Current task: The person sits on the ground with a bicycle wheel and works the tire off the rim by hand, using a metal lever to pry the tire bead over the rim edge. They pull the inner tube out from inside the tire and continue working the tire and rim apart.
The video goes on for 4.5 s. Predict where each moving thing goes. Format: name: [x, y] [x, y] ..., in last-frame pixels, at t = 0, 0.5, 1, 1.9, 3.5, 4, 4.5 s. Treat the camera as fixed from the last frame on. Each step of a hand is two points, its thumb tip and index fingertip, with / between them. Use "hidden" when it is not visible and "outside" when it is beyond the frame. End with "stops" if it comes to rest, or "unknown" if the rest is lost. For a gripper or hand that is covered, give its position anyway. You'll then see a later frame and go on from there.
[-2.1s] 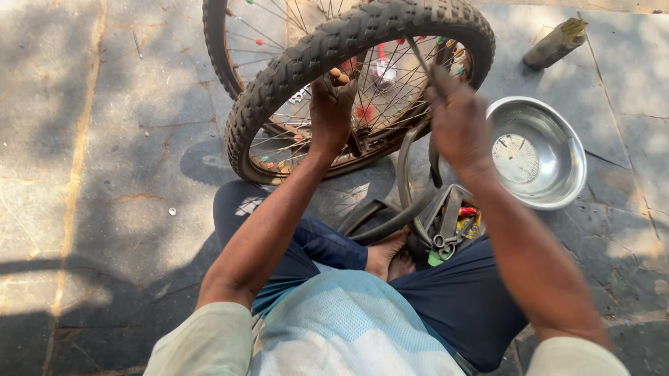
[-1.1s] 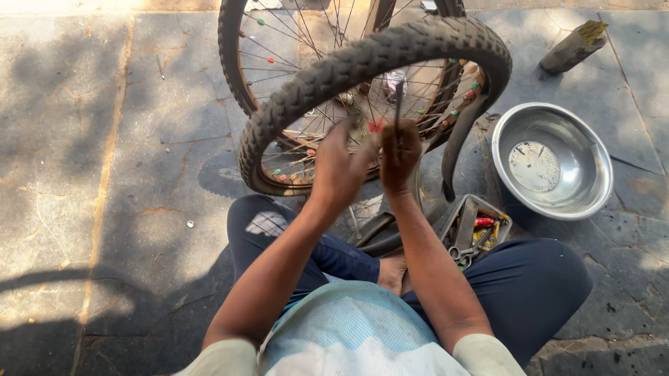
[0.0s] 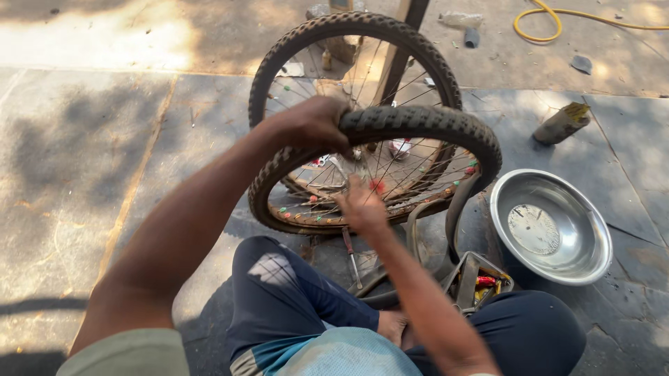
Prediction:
knobby black bicycle tire: [376, 122] [373, 118] [373, 118] [390, 111] [260, 217] [279, 176] [296, 129]
rusty spoked wheel rim: [371, 188] [370, 191] [370, 193] [372, 187] [305, 218] [366, 199] [368, 183]
flat metal tire lever: [341, 172] [412, 164] [414, 138] [421, 137] hidden hidden [364, 162]
red-handled screwdriver: [351, 254] [351, 254] [351, 254] [351, 254] [351, 254] [356, 256] [426, 226]
left hand: [348, 154]/[349, 135] [351, 149]/[356, 127] [354, 151]/[358, 124] [361, 138]/[361, 125] [384, 215]/[375, 210] [385, 168]/[380, 173] [380, 133]/[381, 136]
right hand: [339, 193]/[354, 182] [443, 182]/[439, 166] [458, 150]/[456, 139] [452, 154]/[448, 138] [376, 206]/[384, 203] [352, 265]/[357, 257] [434, 238]/[423, 226]

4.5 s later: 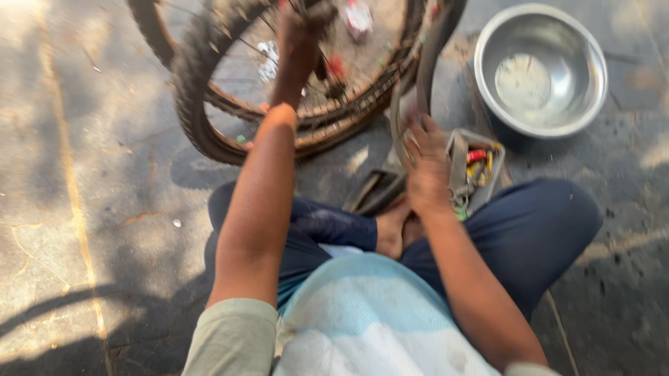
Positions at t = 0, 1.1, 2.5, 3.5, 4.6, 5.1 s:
knobby black bicycle tire: [214, 37] outside [310, 16] [307, 31] [313, 28] [320, 33]
rusty spoked wheel rim: [329, 84] [326, 77] [329, 98] [324, 109] [329, 106] [324, 112]
flat metal tire lever: [317, 57] [309, 54] [320, 86] [325, 103] [329, 84] [329, 79]
red-handled screwdriver: [410, 125] [393, 29] outside outside [378, 64] [373, 63]
left hand: [326, 9]/[329, 13] [324, 21]/[328, 16] [336, 62]/[338, 51] [345, 79]/[341, 58] [343, 37]/[343, 28] [346, 75]/[343, 78]
right hand: [420, 132]/[405, 120] [386, 53]/[397, 36] outside outside [370, 43]/[391, 13] [351, 70]/[370, 45]

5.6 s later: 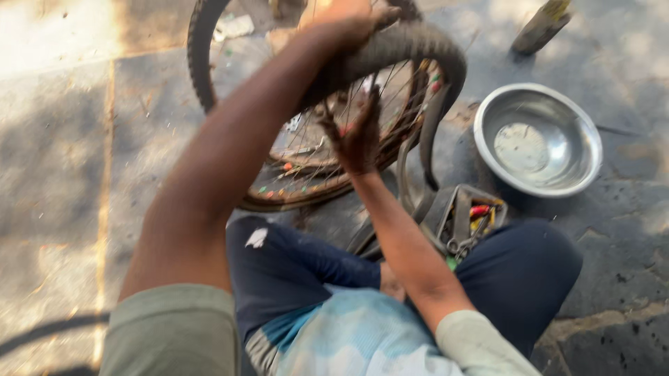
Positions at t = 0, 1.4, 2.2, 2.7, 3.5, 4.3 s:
knobby black bicycle tire: [366, 52] [370, 92] [354, 89] [357, 93] [373, 101] [376, 110]
rusty spoked wheel rim: [334, 136] [341, 146] [339, 147] [341, 145] [341, 149] [340, 157]
flat metal tire lever: hidden [321, 165] [413, 121] [432, 104] [460, 86] [405, 131]
left hand: [389, 6]/[366, 22] [378, 62]/[356, 20] [333, 42]/[325, 57] [341, 35]/[331, 44] [353, 51]/[345, 49] [361, 53]/[351, 57]
right hand: [319, 123]/[376, 86] [306, 176]/[306, 165] [417, 149]/[420, 153] [425, 117]/[432, 93] [474, 93]/[467, 85] [399, 128]/[417, 109]

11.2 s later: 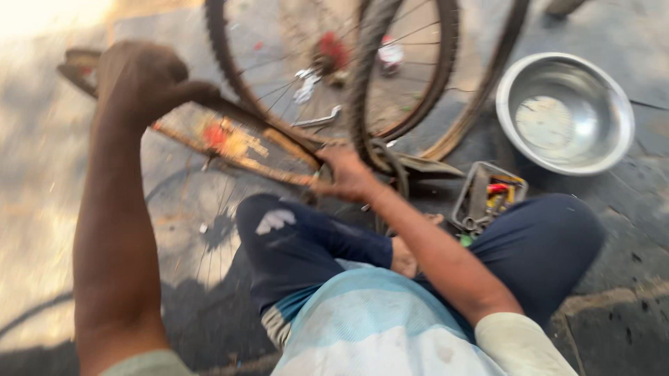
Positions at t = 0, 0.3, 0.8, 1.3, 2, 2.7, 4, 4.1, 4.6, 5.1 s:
rusty spoked wheel rim: [217, 136] [255, 128] [292, 111] [295, 110] [287, 109] [286, 116] [292, 125] [293, 117] [291, 111] [296, 110]
grey rubber inner tube: [395, 172] [429, 169] [462, 169] [467, 172] [451, 177] [399, 201] [396, 204] [389, 201] [391, 203] [404, 176]
left hand: [214, 91]/[176, 87] [207, 57]/[183, 58] [337, 157]/[341, 151] [346, 148]/[346, 143] [353, 146]/[349, 144] [361, 141]/[359, 139] [369, 150]/[374, 145] [371, 145]/[377, 137] [368, 132]/[377, 134] [368, 130]/[375, 134]
right hand: [311, 189]/[315, 149] [362, 173]/[356, 155] [362, 150]/[368, 129] [364, 145]/[369, 120] [366, 141]/[367, 118] [374, 137]/[374, 117] [379, 141]/[382, 118] [378, 139]/[380, 115] [379, 131]/[383, 107] [386, 156]/[397, 120]

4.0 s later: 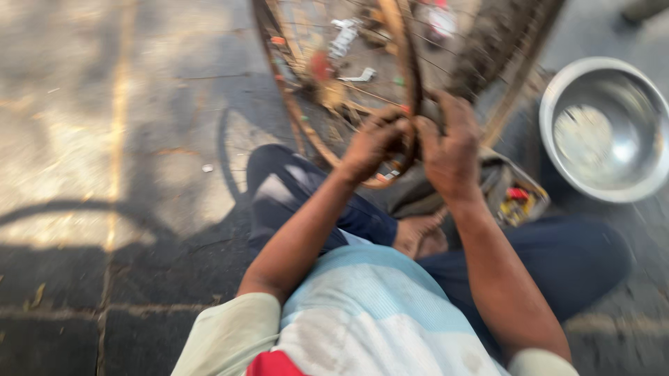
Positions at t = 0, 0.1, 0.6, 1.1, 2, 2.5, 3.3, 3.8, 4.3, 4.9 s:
rusty spoked wheel rim: [332, 78] [335, 70] [334, 63] [339, 63] [337, 65] [337, 64] [333, 78] [336, 79] stops
grey rubber inner tube: [423, 188] [417, 183] [416, 186] [435, 161] [429, 179] [428, 187] [429, 187] [429, 191] stops
left hand: [404, 125]/[411, 121] [408, 121]/[415, 113] [409, 105]/[417, 110] [410, 104]/[415, 109] [409, 114]/[416, 122] [411, 120]/[419, 120] [411, 120]/[418, 128] [411, 127]/[419, 127] [409, 128]/[417, 127] [404, 115]/[418, 126]
right hand: [423, 118]/[434, 94] [424, 115]/[433, 90] [425, 107]/[437, 82] [423, 135]/[444, 100] [420, 134]/[437, 117] [422, 139]/[439, 118] [420, 144]/[440, 123] stops

